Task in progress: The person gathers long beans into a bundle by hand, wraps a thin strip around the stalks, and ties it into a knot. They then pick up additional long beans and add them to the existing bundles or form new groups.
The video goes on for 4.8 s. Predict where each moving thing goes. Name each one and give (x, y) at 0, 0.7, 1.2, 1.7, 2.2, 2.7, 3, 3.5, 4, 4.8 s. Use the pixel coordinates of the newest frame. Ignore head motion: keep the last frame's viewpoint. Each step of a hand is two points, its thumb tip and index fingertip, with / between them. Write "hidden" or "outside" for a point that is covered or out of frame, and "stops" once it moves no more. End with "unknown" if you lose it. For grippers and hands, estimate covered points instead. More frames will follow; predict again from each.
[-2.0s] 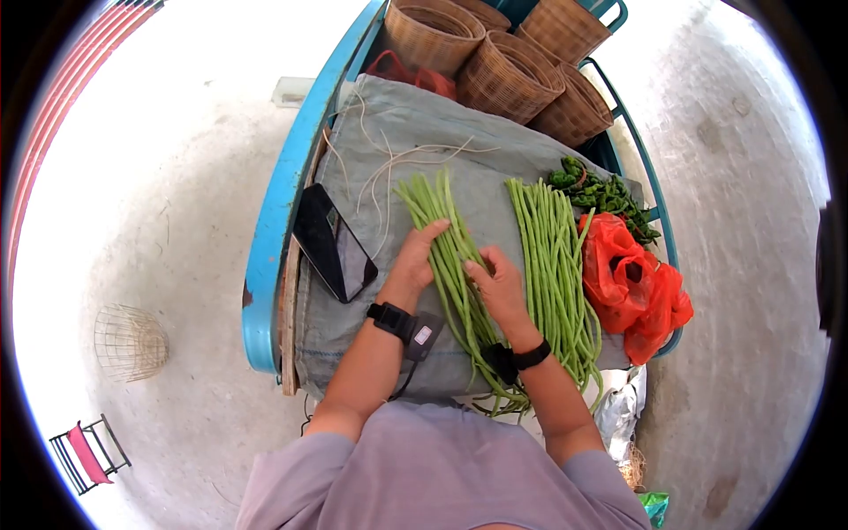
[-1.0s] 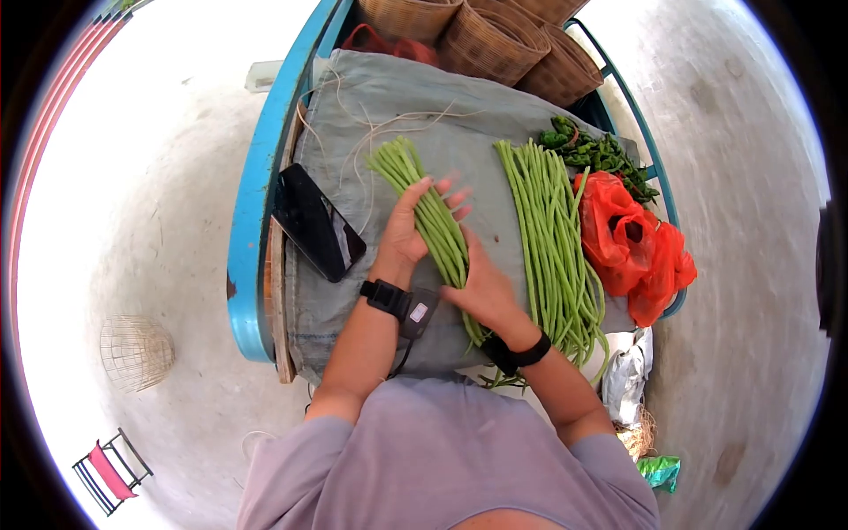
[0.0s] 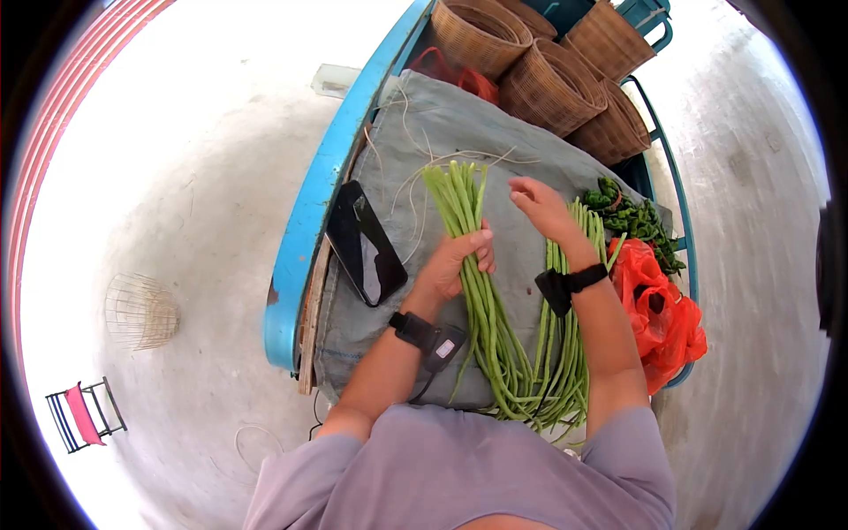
bundle of long green beans: (482, 298) (481, 307) (481, 323) (481, 322) (474, 305) stops
thin pale tying strip: (424, 215) (483, 228) (511, 242) (480, 241) stops
left hand: (486, 232)/(486, 227) (491, 238)/(484, 236) (505, 244)/(492, 246) (518, 290)/(515, 277) (449, 214)/(486, 224) (457, 212)/(493, 214) (458, 214)/(493, 208) (463, 215)/(492, 208) (466, 220)/(496, 211) (477, 233)/(490, 216)
right hand: (515, 196)/(512, 181) (533, 229)/(532, 225) (542, 240)/(552, 236) (486, 190)/(497, 190) (507, 251)/(506, 264) (506, 246)/(505, 240) (501, 227)/(496, 213) (497, 227)/(491, 223) (498, 222)/(487, 226) (499, 231)/(497, 227)

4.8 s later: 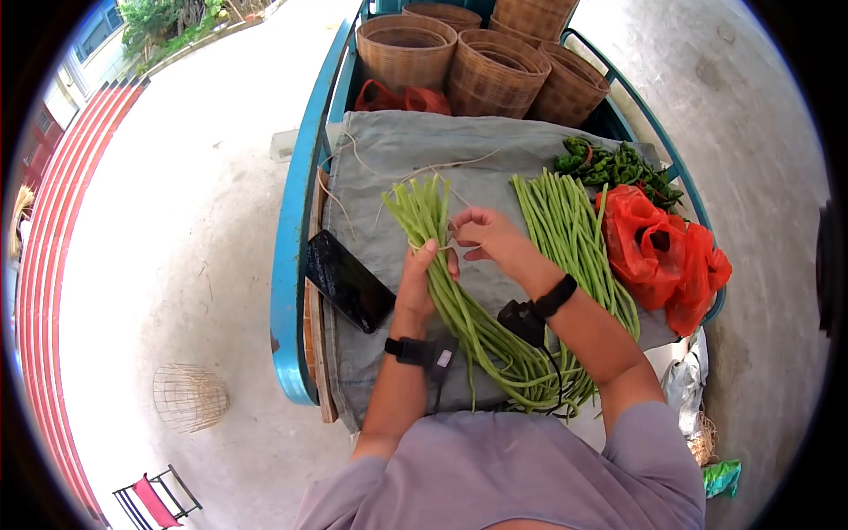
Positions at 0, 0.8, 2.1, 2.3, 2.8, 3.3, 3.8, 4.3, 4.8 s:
left hand: (429, 240)/(445, 219) (445, 243)/(456, 233) (446, 248)/(447, 235) (448, 248)/(448, 237) (456, 252)/(451, 232) (457, 251)/(456, 233) (442, 241)/(448, 233) (427, 231)/(436, 217) (410, 233)/(422, 243)
right hand: (456, 230)/(455, 226) (463, 227)/(458, 224) (463, 229)/(461, 217) (465, 224)/(464, 216) (461, 225)/(462, 218) (463, 228)/(456, 217) (459, 241)/(469, 250) (499, 221)/(502, 238) (494, 209)/(498, 222)

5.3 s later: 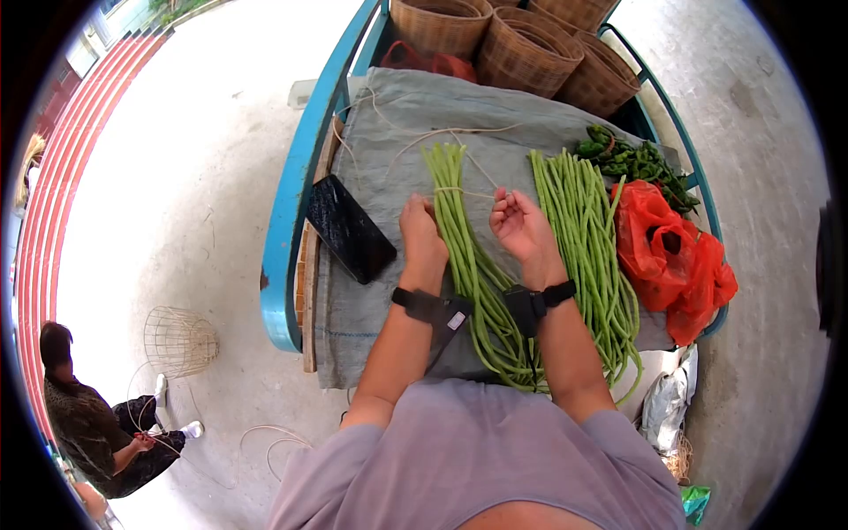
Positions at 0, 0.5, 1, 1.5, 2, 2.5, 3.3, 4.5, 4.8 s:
bundle of long green beans: (469, 272) (498, 274) (482, 278) (477, 284) (481, 272) (484, 263) (470, 242) stops
thin pale tying strip: (458, 191) (457, 154) stops
bundle of long green beans: hidden hidden hidden hidden (607, 253) (631, 234) (511, 252) (499, 290) (499, 288)
left hand: (413, 195)/(425, 202) (436, 174)/(446, 172) (457, 157)/(461, 160) (494, 245)/(494, 225) (501, 291)/(505, 273) (499, 227)/(485, 184) (511, 188)/(515, 196) (494, 161)/(525, 160) (515, 219)/(520, 220)
right hand: (514, 192)/(514, 200) (483, 251)/(501, 218) (458, 222)/(463, 191) (532, 258)/(548, 242) (590, 256)/(601, 247) (628, 224)/(641, 204) (528, 243)/(528, 227) (559, 235)/(574, 219) (561, 230)/(567, 218)

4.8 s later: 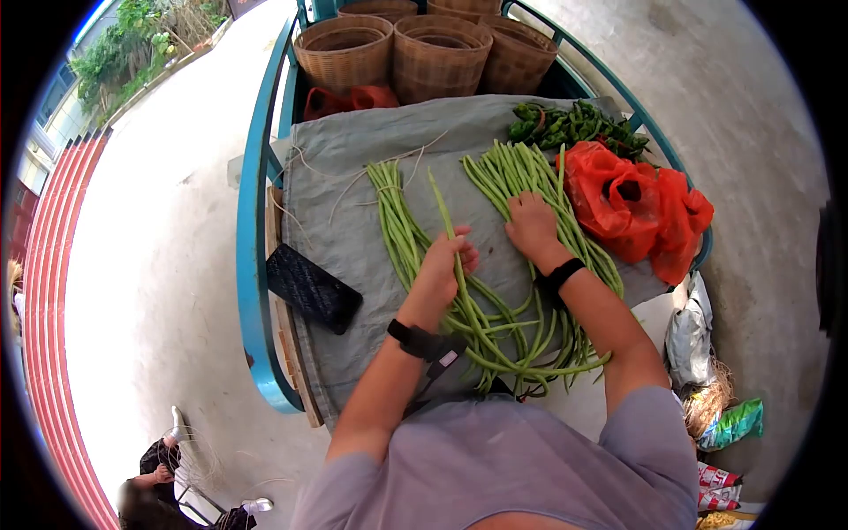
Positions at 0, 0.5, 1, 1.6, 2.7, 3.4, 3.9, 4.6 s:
bundle of long green beans: (465, 298) (460, 292) (461, 284) (469, 279) (456, 270) (458, 275) stops
left hand: (459, 230)/(466, 228) (439, 223)/(451, 221) (433, 225)/(443, 219) (446, 226)/(456, 218) (401, 213)/(418, 208) (408, 211)/(429, 201) (410, 212)/(430, 198) (417, 217)/(428, 220)
right hand: (512, 221)/(514, 207) (486, 234)/(490, 224) (457, 270)/(457, 258) (472, 263)/(464, 258) (518, 215)/(526, 207) (475, 264)/(478, 243) (470, 271)/(473, 258) (504, 224)/(513, 209)

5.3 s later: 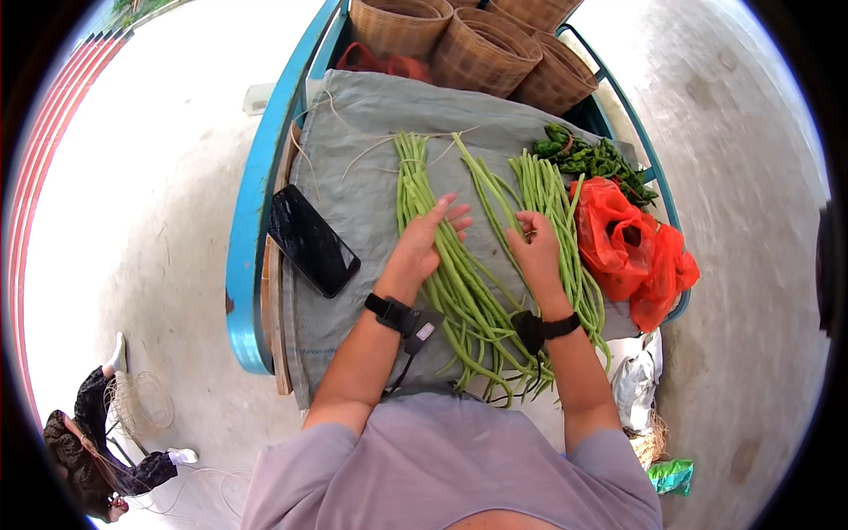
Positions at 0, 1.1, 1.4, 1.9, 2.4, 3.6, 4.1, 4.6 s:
right hand: (511, 233)/(520, 219) (478, 246)/(486, 234) (471, 242)/(475, 231) (523, 215)/(522, 194) (515, 209)/(518, 201) (481, 250)/(478, 230) (493, 229)/(506, 225) (492, 251)/(497, 248)

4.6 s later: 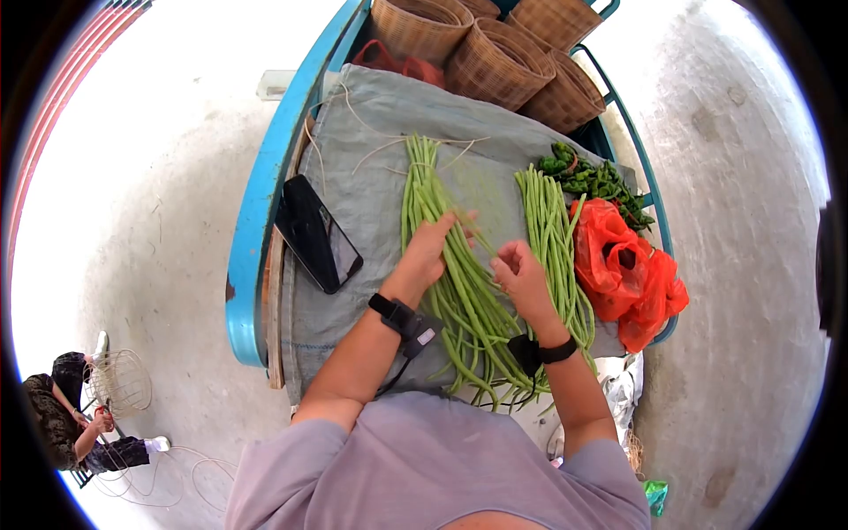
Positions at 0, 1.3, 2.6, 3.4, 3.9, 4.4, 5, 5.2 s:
left hand: (451, 211)/(463, 211) (462, 210)/(462, 212) (467, 213)/(473, 209) (465, 211)/(471, 204) (465, 211)/(466, 211) (466, 212)/(469, 213) (460, 212)/(481, 212) (461, 210)/(471, 216)
right hand: (495, 262)/(500, 260) (472, 289)/(499, 232) (546, 267)/(555, 260) (526, 331)/(529, 315) (548, 276)/(556, 273) (556, 258)/(558, 256) (522, 307)/(525, 299) (519, 310)/(521, 301)

